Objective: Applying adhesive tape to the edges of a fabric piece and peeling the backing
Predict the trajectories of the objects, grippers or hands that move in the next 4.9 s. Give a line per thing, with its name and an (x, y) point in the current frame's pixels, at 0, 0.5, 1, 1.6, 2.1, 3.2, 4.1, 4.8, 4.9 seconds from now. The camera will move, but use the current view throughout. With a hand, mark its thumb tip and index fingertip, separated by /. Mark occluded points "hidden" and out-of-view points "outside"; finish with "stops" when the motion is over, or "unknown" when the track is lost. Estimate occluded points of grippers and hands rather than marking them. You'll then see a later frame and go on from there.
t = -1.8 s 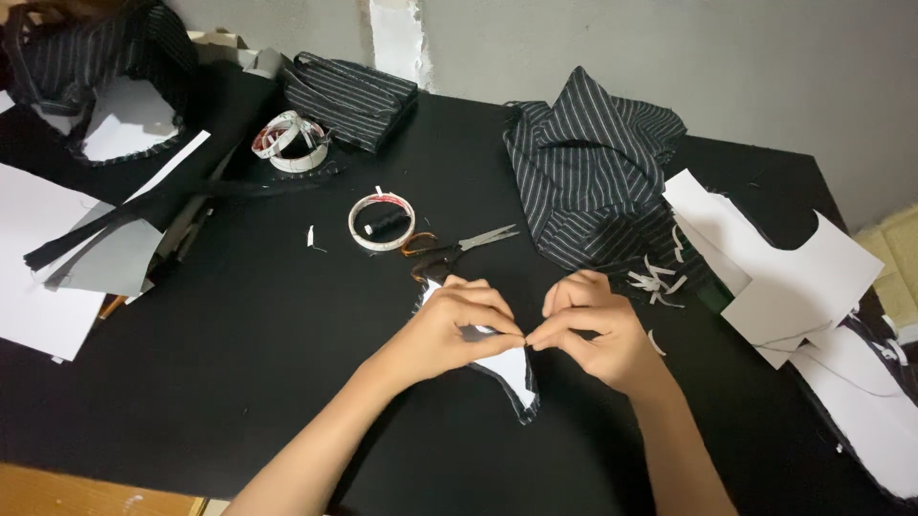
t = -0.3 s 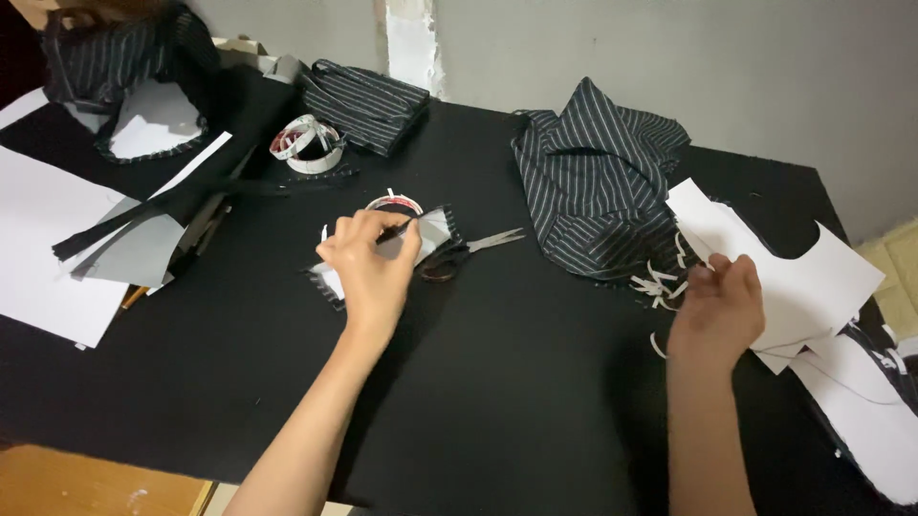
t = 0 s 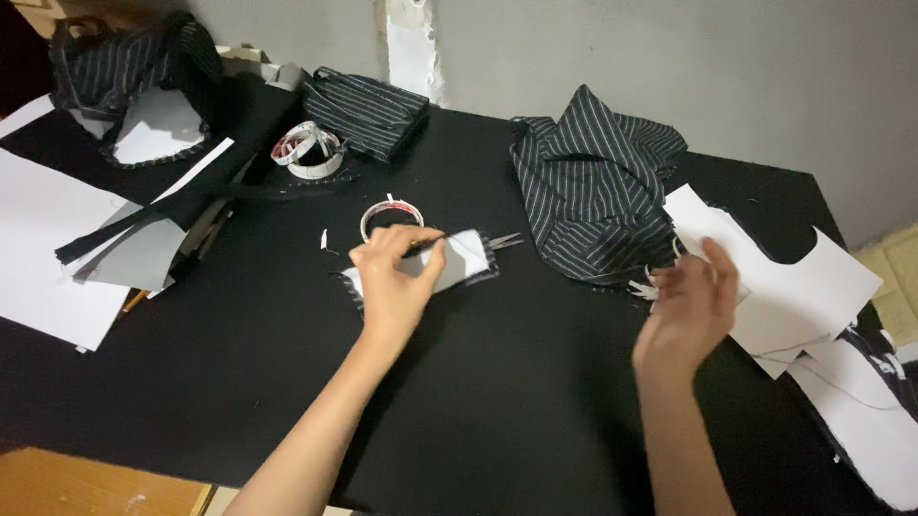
pinstriped fabric piece with white backing: (438, 264) (495, 316) (496, 316) (495, 317) (472, 287) (484, 295) (493, 309) (489, 294) (494, 295)
sewing needle with black thread: (674, 255) (520, 292) (514, 289) (515, 290) (514, 292) (508, 278) (533, 290) (711, 294) (724, 290)
left hand: (444, 245)/(443, 244) (505, 295)/(506, 286) (503, 294)/(502, 280) (502, 294)/(503, 282) (503, 298)/(512, 294) (509, 298)/(512, 296) (510, 301)/(512, 306) (483, 276)/(489, 285) (484, 278)/(493, 290)
right hand: (692, 264)/(703, 246) (527, 303)/(525, 296) (522, 303)/(516, 295) (521, 305)/(516, 296) (521, 306)/(514, 296) (540, 293)/(538, 294) (553, 282)/(543, 285) (760, 282)/(762, 280) (770, 277)/(772, 277)

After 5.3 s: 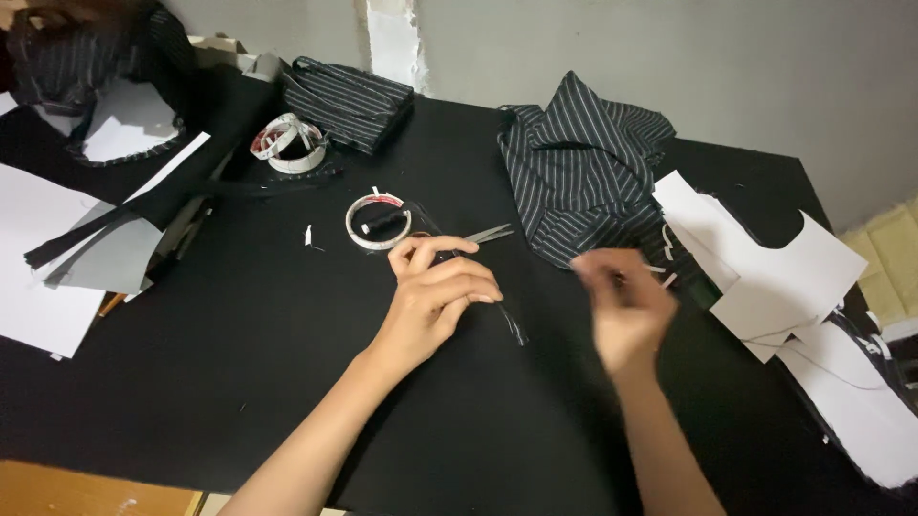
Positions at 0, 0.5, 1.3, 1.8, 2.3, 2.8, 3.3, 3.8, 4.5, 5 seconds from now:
pinstriped fabric piece with white backing: (495, 302) (504, 313) (495, 320) (489, 324) (484, 328) (489, 338) (481, 312) (444, 290) (441, 277) (482, 320)
sewing needle with black thread: (572, 264) (513, 305) (511, 308) (507, 313) (515, 312) (521, 325) (504, 303) (508, 302) (632, 277) (502, 286)
left hand: (491, 289)/(499, 299) (495, 289)/(508, 305) (507, 305)/(504, 312) (502, 307)/(496, 315) (509, 319)/(505, 319) (510, 331)/(503, 328) (497, 304)/(497, 301) (476, 278)/(474, 274) (441, 250)/(442, 243) (496, 291)/(493, 276)
right hand: (581, 262)/(588, 263) (529, 292)/(522, 299) (527, 294)/(520, 306) (513, 306)/(516, 315) (522, 309)/(523, 311) (525, 317)/(519, 278) (531, 289)/(537, 261) (518, 299)/(519, 301) (671, 245)/(671, 240) (505, 299)/(505, 293)

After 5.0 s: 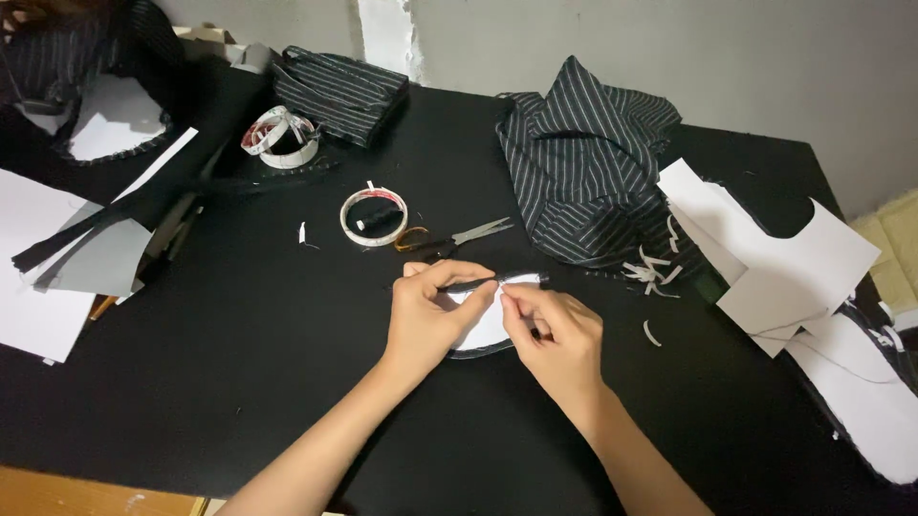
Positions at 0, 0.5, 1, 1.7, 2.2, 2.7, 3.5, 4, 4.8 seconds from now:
pinstriped fabric piece with white backing: (480, 321) (480, 319) (474, 307) (462, 289) (470, 289) (480, 293) (468, 301) (470, 317) (475, 326)
sewing needle with black thread: (501, 285) (502, 284) (501, 283) (494, 275) (498, 279) (499, 273) (701, 272) (576, 253) (506, 300)
left hand: (495, 291)/(491, 276) (492, 289)/(489, 281) (494, 291)/(494, 284) (484, 277)/(484, 272) (496, 293)/(500, 292) (486, 284)/(492, 287) (478, 280)/(478, 281) (488, 292)/(494, 295) (493, 307)/(503, 309)
right hand: (504, 298)/(503, 293) (511, 297)/(505, 291) (512, 296)/(505, 285) (501, 296)/(500, 289) (510, 295)/(502, 315) (560, 266)/(544, 255) (729, 264)/(749, 251) (588, 250)/(594, 239) (519, 290)/(515, 300)

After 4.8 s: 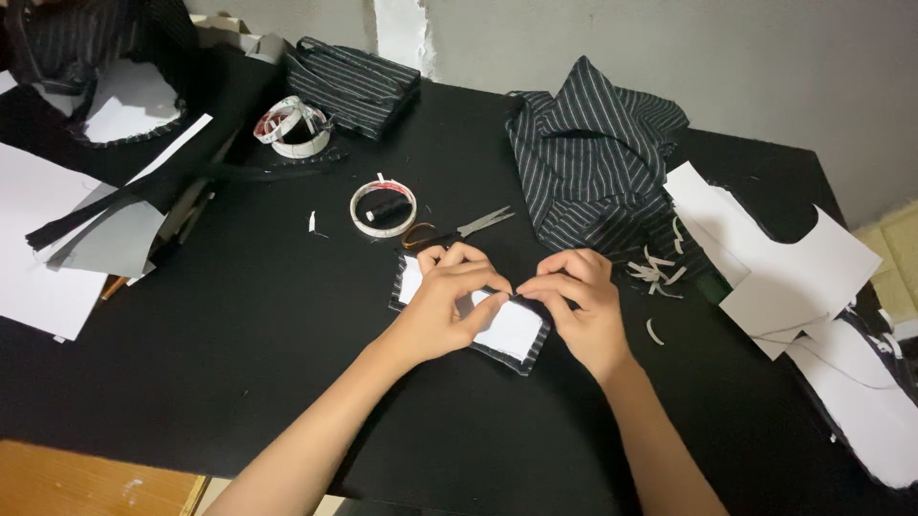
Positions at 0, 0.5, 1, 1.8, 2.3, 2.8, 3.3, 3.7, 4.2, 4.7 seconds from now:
pinstriped fabric piece with white backing: (485, 318) (481, 330) (484, 332) (477, 317) (465, 302) (412, 249) (478, 294) (484, 308) (486, 304) (472, 277)
sewing needle with black thread: (515, 294) (515, 308) (514, 307) (503, 298) (504, 297) (687, 245) (532, 267) (505, 274) stops
left hand: (503, 300)/(512, 302) (507, 307)/(504, 316) (508, 308)/(505, 308) (498, 290)/(498, 289) (483, 277)/(482, 274) (409, 222)/(409, 222) (480, 266)/(481, 251) (498, 276)/(496, 264) (496, 277)/(496, 266) (505, 286)/(509, 286)
right hand: (528, 285)/(524, 294) (523, 300)/(523, 309) (520, 305)/(521, 306) (531, 280)/(528, 270) (512, 294)/(516, 302) (730, 238)/(729, 237) (544, 272)/(547, 265) (511, 288)/(504, 285) stops

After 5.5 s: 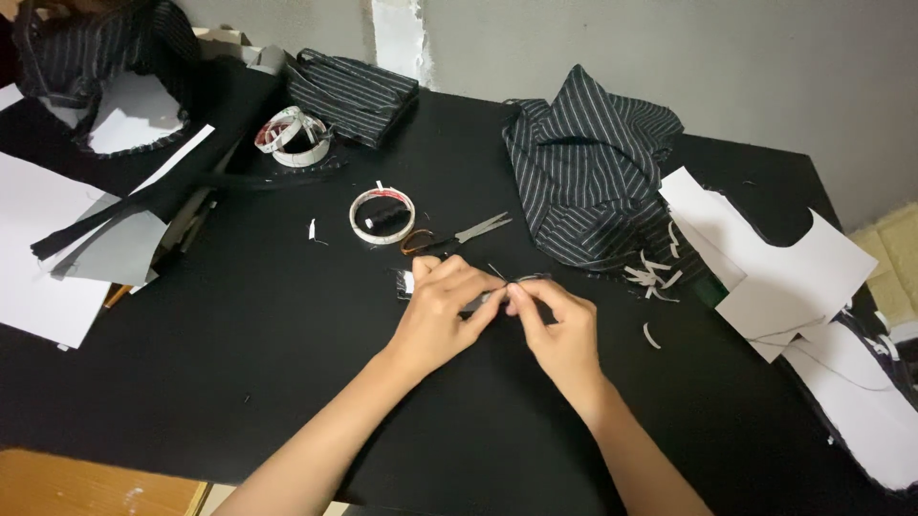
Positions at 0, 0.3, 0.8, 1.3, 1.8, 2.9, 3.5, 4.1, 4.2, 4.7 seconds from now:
pinstriped fabric piece with white backing: (476, 291) (482, 292) (488, 316) (479, 301) (481, 314) (484, 320) (485, 318) (481, 332) (482, 335) (474, 339)
sewing needle with black thread: (498, 274) (506, 266) (556, 272) (693, 271) (608, 249) (510, 289) (509, 288) (514, 304) (514, 305) (510, 315)
left hand: (500, 292)/(504, 292) (495, 277)/(498, 282) (508, 297)/(509, 302) (489, 277)/(495, 279) (496, 293)/(503, 292) (497, 299)/(501, 298) (496, 297)/(503, 297) (498, 306)/(508, 309) stops
right hand: (514, 289)/(505, 298) (603, 251)/(570, 250) (586, 262)/(581, 262) (744, 256)/(734, 256) (611, 244)/(621, 234) (527, 284)/(515, 291) (524, 286)/(515, 289) (522, 294)/(520, 300) (520, 297)/(520, 303) (513, 309)/(516, 314)

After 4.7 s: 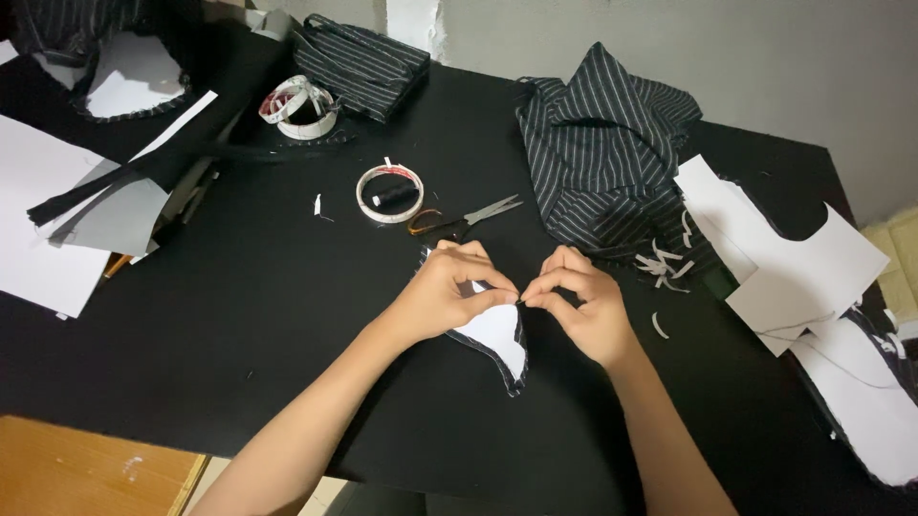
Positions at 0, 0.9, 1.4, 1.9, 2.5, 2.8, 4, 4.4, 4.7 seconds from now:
pinstriped fabric piece with white backing: (483, 324) (488, 301) (448, 257) (452, 251) (494, 292) (493, 291) (501, 277) (497, 289) (510, 261)
sewing needle with black thread: (521, 301) (514, 277) (557, 243) (645, 247) (519, 266) (518, 262) hidden hidden hidden
left hand: (514, 297)/(514, 298) (507, 274)/(500, 266) (457, 224)/(451, 227) (454, 217)/(452, 220) (505, 261)/(505, 249) (508, 264)/(507, 251) (514, 274)/(517, 273) (500, 267)/(487, 252) (473, 241)/(462, 208)
right hand: (524, 295)/(527, 300) (529, 275)/(533, 260) (610, 263)/(599, 247) (671, 229)/(685, 200) (519, 280)/(519, 271) (523, 279)/(518, 268) (560, 265)/(553, 251) (552, 256)/(554, 252) (590, 236)/(590, 234)

